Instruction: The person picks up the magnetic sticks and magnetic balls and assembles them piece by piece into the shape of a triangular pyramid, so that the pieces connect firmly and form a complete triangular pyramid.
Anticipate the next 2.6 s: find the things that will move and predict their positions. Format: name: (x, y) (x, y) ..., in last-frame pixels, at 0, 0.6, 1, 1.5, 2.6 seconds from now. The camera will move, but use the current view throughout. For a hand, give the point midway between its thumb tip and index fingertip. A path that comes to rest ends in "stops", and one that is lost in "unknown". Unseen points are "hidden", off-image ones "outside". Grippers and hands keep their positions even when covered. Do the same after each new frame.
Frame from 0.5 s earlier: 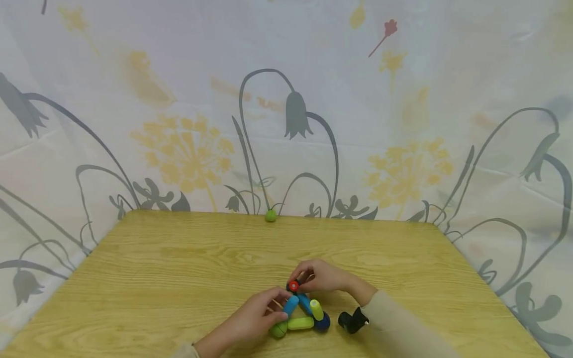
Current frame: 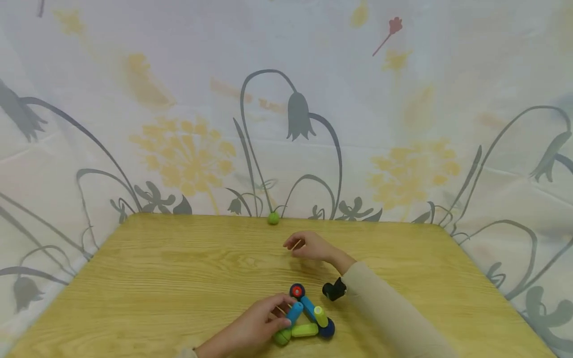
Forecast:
green magnetic ball: (273, 218) (273, 220) (289, 237) (307, 270) (302, 293)
right hand: (290, 249) (278, 222) (285, 240) (302, 270) (318, 308)

